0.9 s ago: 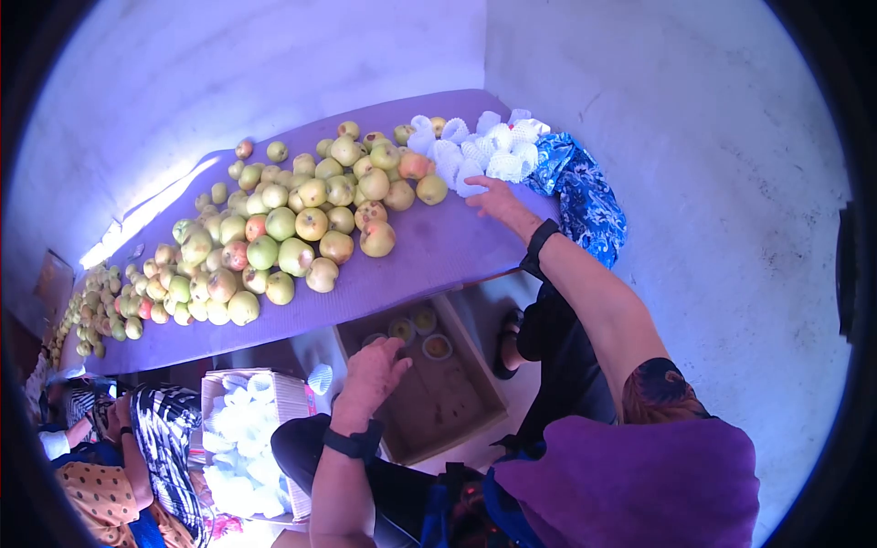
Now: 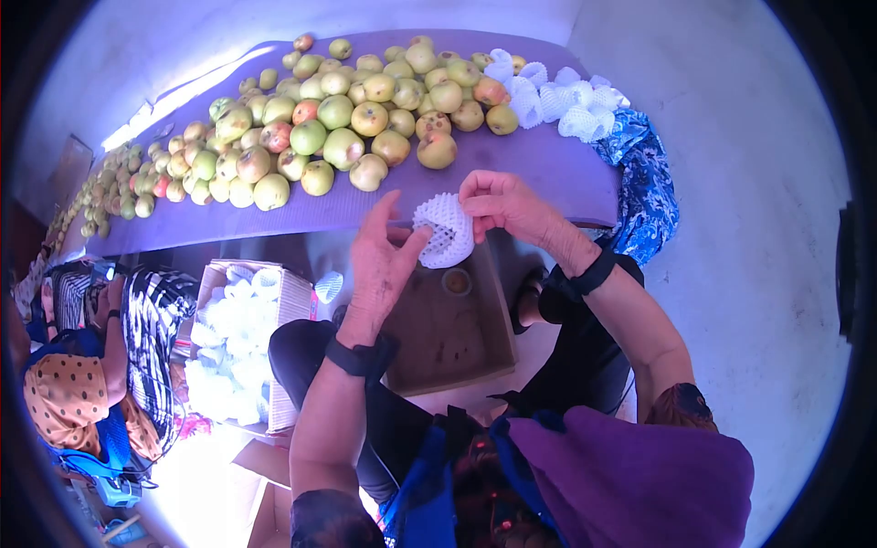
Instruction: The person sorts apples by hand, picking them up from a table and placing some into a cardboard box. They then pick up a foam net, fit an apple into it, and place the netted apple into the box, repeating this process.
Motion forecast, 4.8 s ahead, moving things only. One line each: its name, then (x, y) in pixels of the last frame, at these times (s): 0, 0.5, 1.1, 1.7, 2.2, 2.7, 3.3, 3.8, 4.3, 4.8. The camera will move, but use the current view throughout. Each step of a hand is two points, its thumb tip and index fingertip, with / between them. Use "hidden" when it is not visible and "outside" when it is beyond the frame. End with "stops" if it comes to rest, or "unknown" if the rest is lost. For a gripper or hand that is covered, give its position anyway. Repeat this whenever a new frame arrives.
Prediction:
white foam net sleeve: (443, 230) (417, 250) (415, 279) (406, 278) (410, 264) (405, 278) (414, 261) (412, 253) (426, 261) (434, 257)
yellow apple with brown blemishes: (436, 151) (436, 151) (436, 151) (434, 147) (424, 211) (415, 246) (418, 256) (413, 250) (424, 260) (431, 254)
left hand: (421, 230)/(401, 200) (395, 247)/(384, 235) (399, 268)/(389, 260) (388, 275)/(378, 265) (391, 258)/(378, 258) (395, 252)/(394, 255) (408, 244)/(406, 239) (407, 246)/(402, 230) (424, 260)/(414, 240) (418, 250)/(420, 236)
right hand: (464, 204)/(463, 203) (435, 240)/(424, 214) (425, 258)/(420, 237) (425, 166)/(448, 134) (430, 240)/(426, 184) (427, 278)/(411, 221) (432, 292)/(414, 228) (448, 259)/(438, 217) (460, 263)/(442, 239) (454, 263)/(446, 245)

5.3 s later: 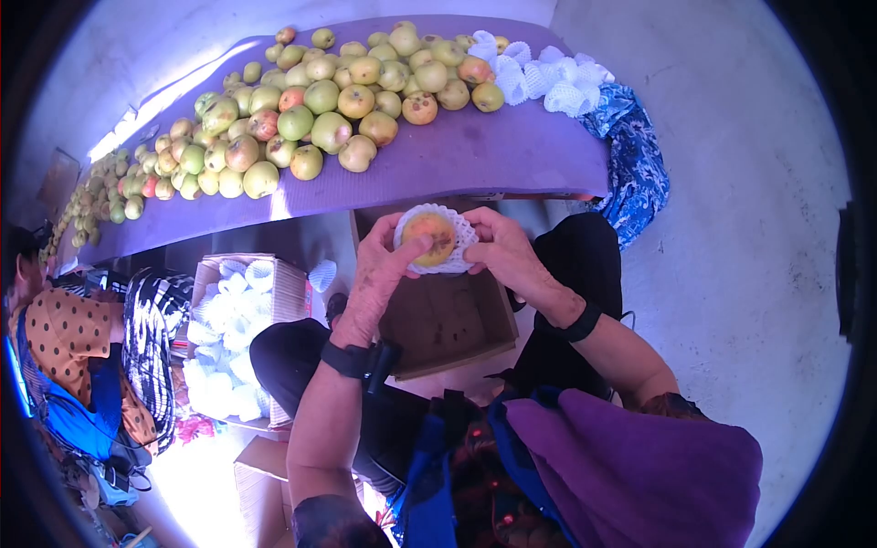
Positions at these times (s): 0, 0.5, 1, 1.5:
white foam net sleeve: (436, 241) (436, 243) (447, 256) (448, 266)
yellow apple with brown blemishes: (429, 238) (432, 243) (444, 255) (447, 266)
left hand: (426, 237)/(413, 219) (431, 244)/(419, 220) (431, 244)/(433, 230) (418, 242)/(416, 238)
right hand: (467, 254)/(456, 229) (467, 251)/(463, 229) (449, 270)/(442, 228) (450, 268)/(446, 239)

